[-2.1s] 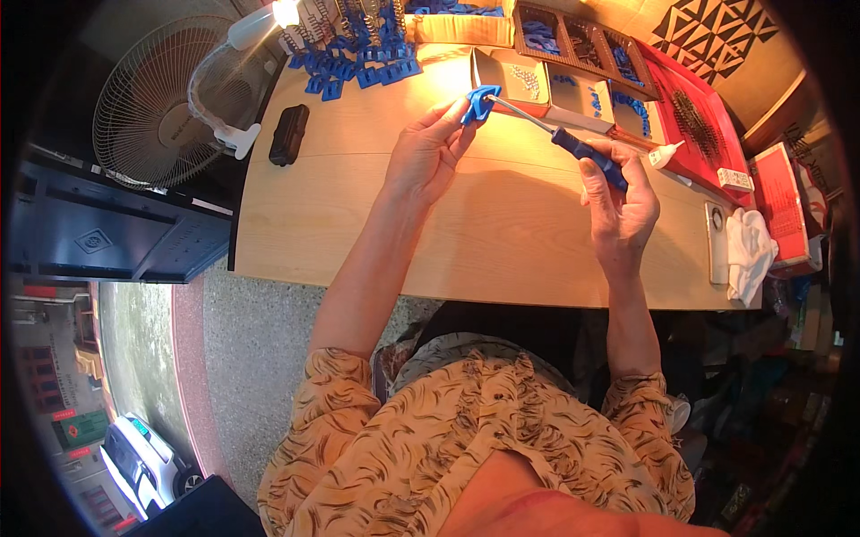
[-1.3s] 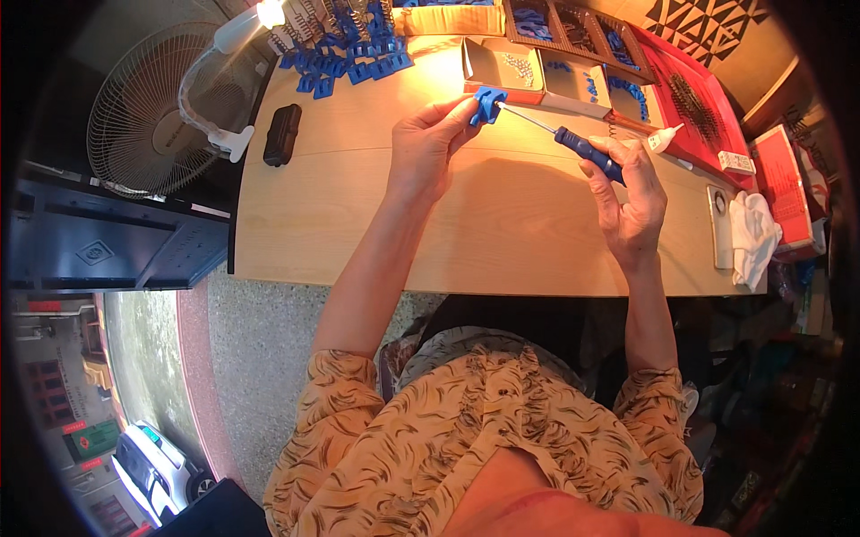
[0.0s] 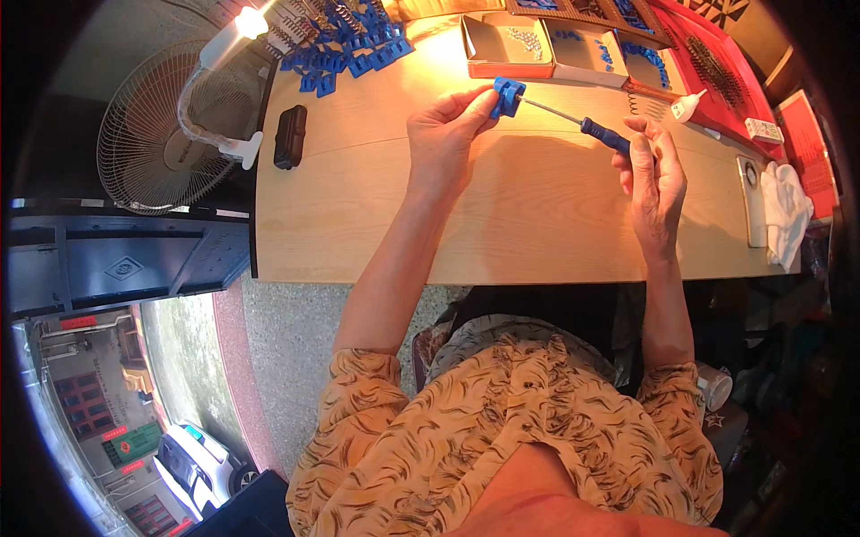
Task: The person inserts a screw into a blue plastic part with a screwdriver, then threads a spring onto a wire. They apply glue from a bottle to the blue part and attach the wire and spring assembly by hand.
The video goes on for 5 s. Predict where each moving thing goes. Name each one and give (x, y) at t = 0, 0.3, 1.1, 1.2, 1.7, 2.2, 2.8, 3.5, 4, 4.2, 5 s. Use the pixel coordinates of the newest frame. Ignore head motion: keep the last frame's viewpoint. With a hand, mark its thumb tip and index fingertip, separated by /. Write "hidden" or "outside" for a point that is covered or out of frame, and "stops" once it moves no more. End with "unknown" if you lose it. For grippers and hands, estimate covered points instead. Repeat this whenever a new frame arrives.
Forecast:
blue plastic base part: (508, 97) (507, 96) (503, 99) (508, 97) (504, 96) (508, 98) (518, 101) (527, 100) (517, 97) (519, 99) (514, 110)
blue-handled screwdriver: (589, 126) (590, 120) (585, 122) (590, 123) (584, 125) (584, 133) (595, 137) (605, 134) (599, 129) stops
left hand: (490, 94)/(493, 86) (491, 93)/(492, 84) (486, 94)/(490, 85) (491, 95)/(494, 86) (487, 93)/(489, 83) (491, 96)/(494, 85) (506, 101)/(507, 89) (523, 109)/(513, 81) (511, 102)/(506, 86) (507, 102)/(506, 92) (503, 110)/(505, 96)
right hand: (628, 138)/(623, 124) (627, 140)/(625, 116) (626, 138)/(617, 126) (629, 138)/(624, 124) (619, 143)/(615, 127) (619, 143)/(609, 132) (628, 148)/(617, 140) (633, 146)/(623, 140) (628, 154)/(619, 144) (633, 141)/(625, 137) (630, 138)/(628, 134)

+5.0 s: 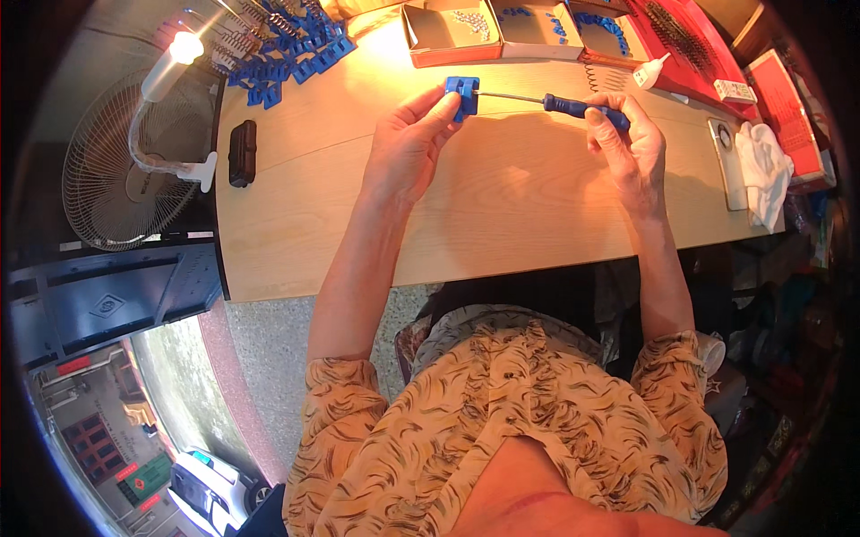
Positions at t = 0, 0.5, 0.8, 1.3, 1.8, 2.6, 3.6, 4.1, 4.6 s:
blue plastic base part: (462, 97) (469, 104) (484, 116) (487, 120) (484, 118) (490, 121) (480, 102) (488, 113) (492, 118)
blue-handled screwdriver: (554, 103) (558, 123) (569, 139) (567, 143) (569, 134) (566, 140) (650, 117) (654, 109) (654, 109)
left hand: (450, 98)/(452, 83) (454, 106)/(461, 91) (473, 118)/(481, 98) (481, 125)/(484, 106) (473, 121)/(483, 106) (486, 129)/(490, 111) (467, 102)/(475, 89) (480, 115)/(491, 99) (494, 118)/(504, 104)
right hand: (587, 111)/(586, 107) (578, 137)/(587, 126) (566, 160)/(581, 137) (574, 150)/(576, 153) (563, 151)/(572, 133) (570, 148)/(573, 152) (642, 116)/(647, 111) (504, 147)/(497, 96) (502, 135)/(494, 106)

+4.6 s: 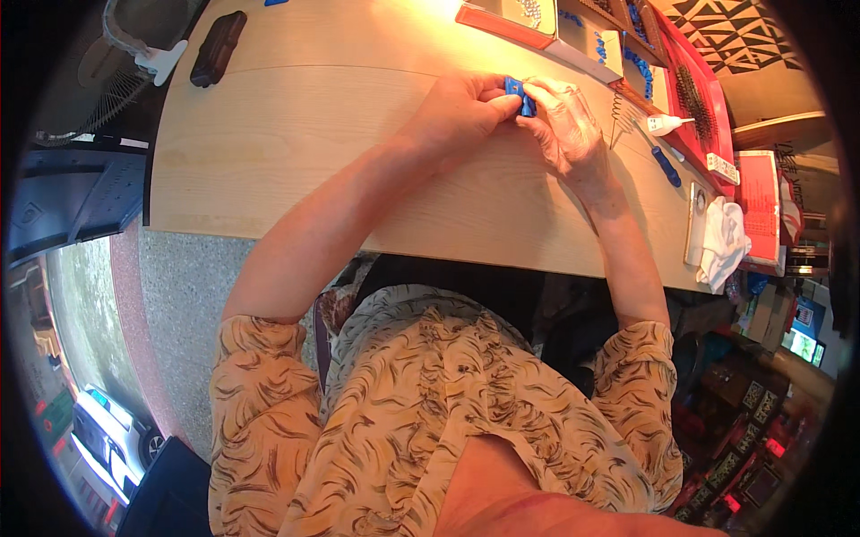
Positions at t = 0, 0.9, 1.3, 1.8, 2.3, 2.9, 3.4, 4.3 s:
blue plastic base part: (520, 97) (528, 98) (532, 89) (540, 91) (540, 95) (536, 90) (544, 96) (544, 96)
wire with coiled spring: (617, 107) (617, 107) (617, 107) (617, 107) (617, 107) (621, 96) (625, 88) (628, 106)
left hand: (521, 97)/(532, 89) (532, 108)/(536, 95) (506, 91)/(503, 63) (527, 99)/(527, 75) (519, 102)/(522, 77) (525, 100)/(523, 73) (540, 74)/(537, 52) (613, 63)/(604, 63)
right hand: (521, 116)/(529, 86) (544, 80)/(543, 80) (545, 79)/(540, 69) (536, 84)/(537, 71) (532, 88)/(537, 76) (566, 83)/(577, 76) (612, 93)/(614, 93) (622, 100)/(615, 100)

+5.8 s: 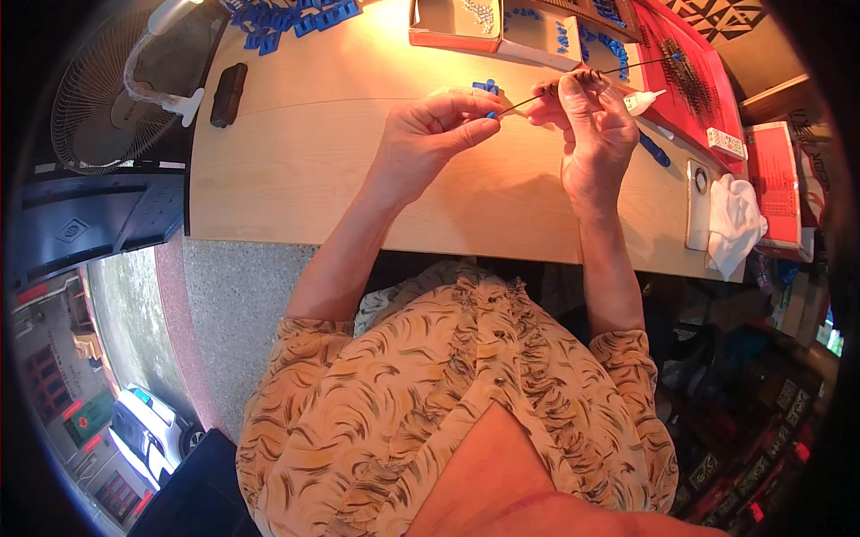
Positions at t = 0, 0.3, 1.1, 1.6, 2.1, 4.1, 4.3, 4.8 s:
wire with coiled spring: (567, 85) (559, 81) (524, 85) (575, 90) (575, 100) (525, 99) (512, 75) (420, 5)
small blue plastic sleeve: (490, 115) (485, 119) (501, 120) (572, 119) (573, 121) (517, 130) (502, 101) hidden
left hand: (487, 125)/(496, 103) (481, 128)/(491, 110) (498, 132)/(495, 126) (464, 105)/(458, 78) (474, 123)/(483, 82) (514, 139)/(518, 138) (491, 111)/(498, 97) (424, 43)/(422, 30)
right hand: (569, 81)/(557, 79) (559, 79)/(548, 76) (513, 92)/(501, 93) (568, 93)/(574, 100) (648, 120)/(656, 121) (536, 88)/(526, 85) (545, 75)/(531, 67) (531, 90)/(518, 90)

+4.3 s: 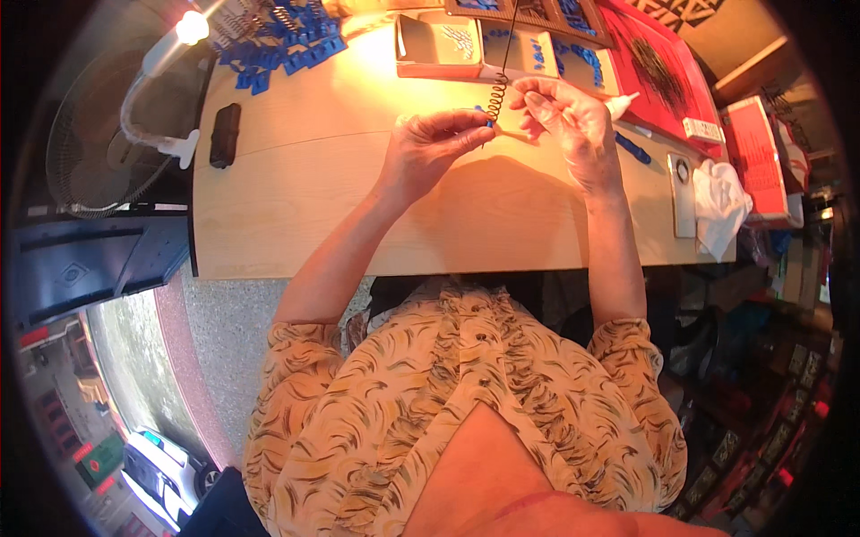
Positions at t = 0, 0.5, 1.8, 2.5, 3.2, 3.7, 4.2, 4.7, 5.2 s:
blue plastic base part: (476, 121) (476, 121) (476, 121) (476, 121) (476, 121) (476, 121) (476, 121) (470, 117) (459, 107)
wire with coiled spring: (497, 98) (403, 38) (448, 74) (533, 128) (532, 137) (567, 123) (550, 124) stops
small blue plastic sleeve: (490, 125) hidden hidden hidden (520, 154) (555, 144) stops
white glue bottle: (619, 106) (619, 106) (619, 106) (619, 106) (619, 106) (619, 106) (619, 106) (618, 105) (516, 59)
left hand: (482, 136)/(487, 121) (413, 75)/(409, 63) (445, 104)/(445, 94) (497, 155)/(504, 140) (509, 155)/(512, 149) (447, 105)/(449, 99) (468, 132)/(465, 103) (464, 129)/(463, 103) (458, 124)/(452, 95)
right hand: (530, 97)/(516, 90) (517, 113)/(505, 113) (515, 106)/(504, 97) (542, 86)/(525, 109) (520, 103)/(515, 108) (557, 102)/(559, 100) (617, 116)/(635, 115) (617, 110)/(629, 102) (550, 59)/(520, 51)

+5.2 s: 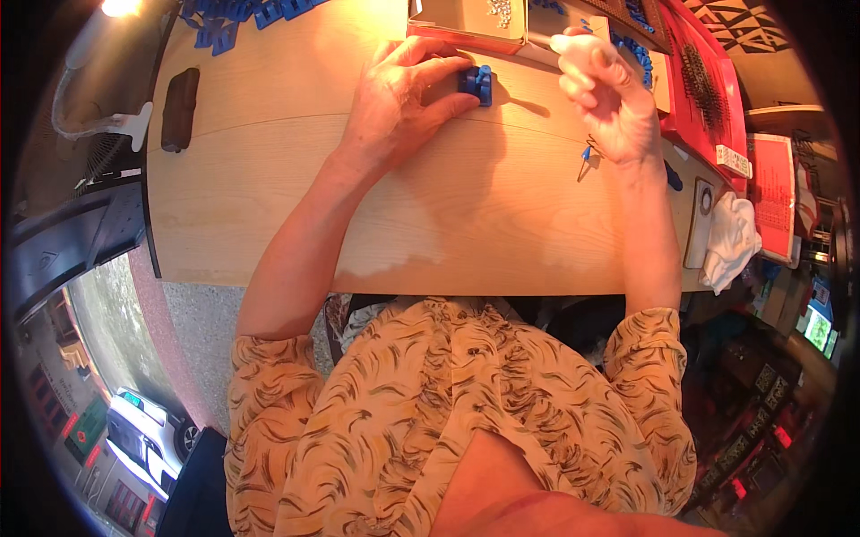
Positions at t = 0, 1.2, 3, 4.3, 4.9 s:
white glue bottle: (578, 50) (549, 37) (560, 41) (673, 113) (662, 122)
right hand: (608, 53)/(566, 30) (571, 14)/(546, 51) (564, 29)/(555, 37) (662, 104)/(677, 107) (666, 123)/(691, 130)

